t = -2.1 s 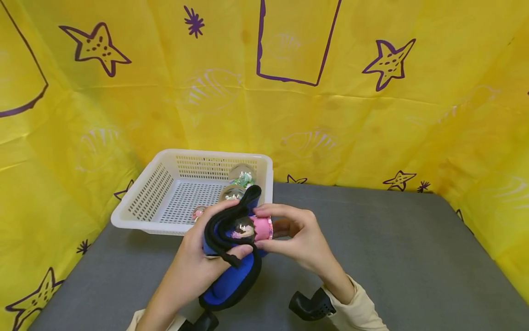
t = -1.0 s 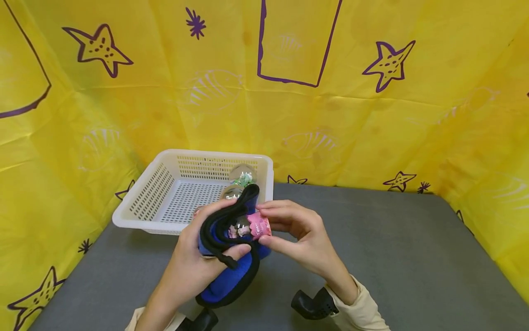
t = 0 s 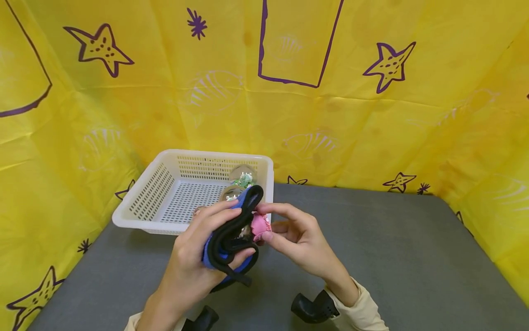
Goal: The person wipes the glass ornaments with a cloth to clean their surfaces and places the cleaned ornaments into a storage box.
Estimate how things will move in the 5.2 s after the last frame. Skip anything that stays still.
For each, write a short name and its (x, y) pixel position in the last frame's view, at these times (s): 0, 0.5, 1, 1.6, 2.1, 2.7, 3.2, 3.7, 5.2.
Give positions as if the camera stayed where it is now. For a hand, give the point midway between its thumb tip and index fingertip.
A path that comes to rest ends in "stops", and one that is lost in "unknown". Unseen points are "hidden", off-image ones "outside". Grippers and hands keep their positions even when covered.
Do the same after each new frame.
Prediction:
small glass globe with pink base: (255, 228) (251, 232) (253, 232) (252, 235) (257, 225) (259, 227) (265, 212) (262, 219) (267, 223)
blue cloth with black trim: (232, 241) (228, 249) (230, 250) (233, 257) (230, 250) (228, 240) (230, 243) stops
left hand: (241, 234) (239, 232) (239, 233) (240, 230) (237, 224) (239, 227) (236, 227) (241, 231) (242, 234)
right hand: (259, 226) (265, 240) (256, 233) (260, 241) (259, 231) (257, 221) (268, 209) (258, 214) (262, 217)

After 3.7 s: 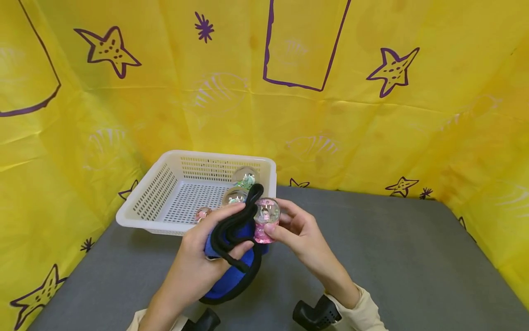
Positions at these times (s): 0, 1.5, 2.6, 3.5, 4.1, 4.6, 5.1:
small glass globe with pink base: (266, 219) (270, 223) (270, 231) (266, 229) (279, 209) (276, 212) (275, 207)
blue cloth with black trim: (234, 246) (235, 243) (235, 244) (232, 257) (237, 261) (225, 234) (233, 246)
left hand: (245, 230) (246, 233) (246, 234) (244, 231) (246, 234) (226, 214) (240, 227)
right hand: (261, 214) (266, 217) (262, 231) (269, 231) (280, 218) (274, 218) (276, 209)

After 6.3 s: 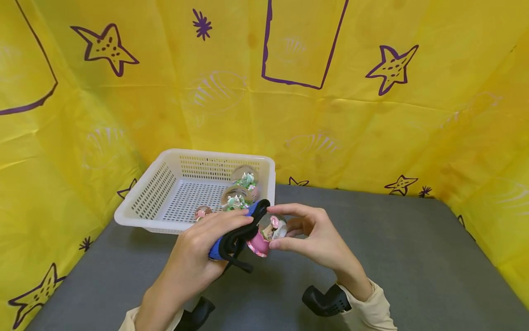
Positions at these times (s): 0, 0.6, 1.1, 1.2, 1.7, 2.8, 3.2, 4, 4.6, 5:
small glass globe with pink base: (268, 234) (269, 231) (273, 221) (276, 214) (279, 203) (262, 235) (264, 240) (269, 221) (249, 217) (212, 198)
blue cloth with black trim: (236, 238) (234, 249) (234, 254) (234, 257) (238, 257) (230, 246) (228, 249) (204, 244) (169, 236) (149, 233)
left hand: (243, 234) (245, 235) (243, 229) (244, 228) (242, 227) (237, 228) (236, 228) (211, 222) (170, 206) (146, 203)
right hand: (266, 229) (270, 225) (278, 224) (279, 221) (280, 207) (254, 235) (253, 241) (263, 218) (242, 212) (207, 195)

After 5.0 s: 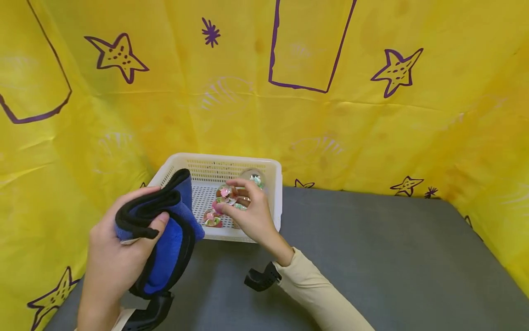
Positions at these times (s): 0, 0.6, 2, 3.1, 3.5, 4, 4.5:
small glass globe with pink base: (224, 199) (197, 199) (197, 214) (202, 215) stops
blue cloth with black trim: (163, 234) (154, 234) (139, 230) (189, 239) (220, 249) (258, 271) hidden
left hand: (159, 204) (150, 203) (128, 200) (196, 219) (233, 237) (270, 265) unknown
right hand: (216, 197) (185, 198) (188, 216) (225, 215) (255, 217) (304, 208) unknown

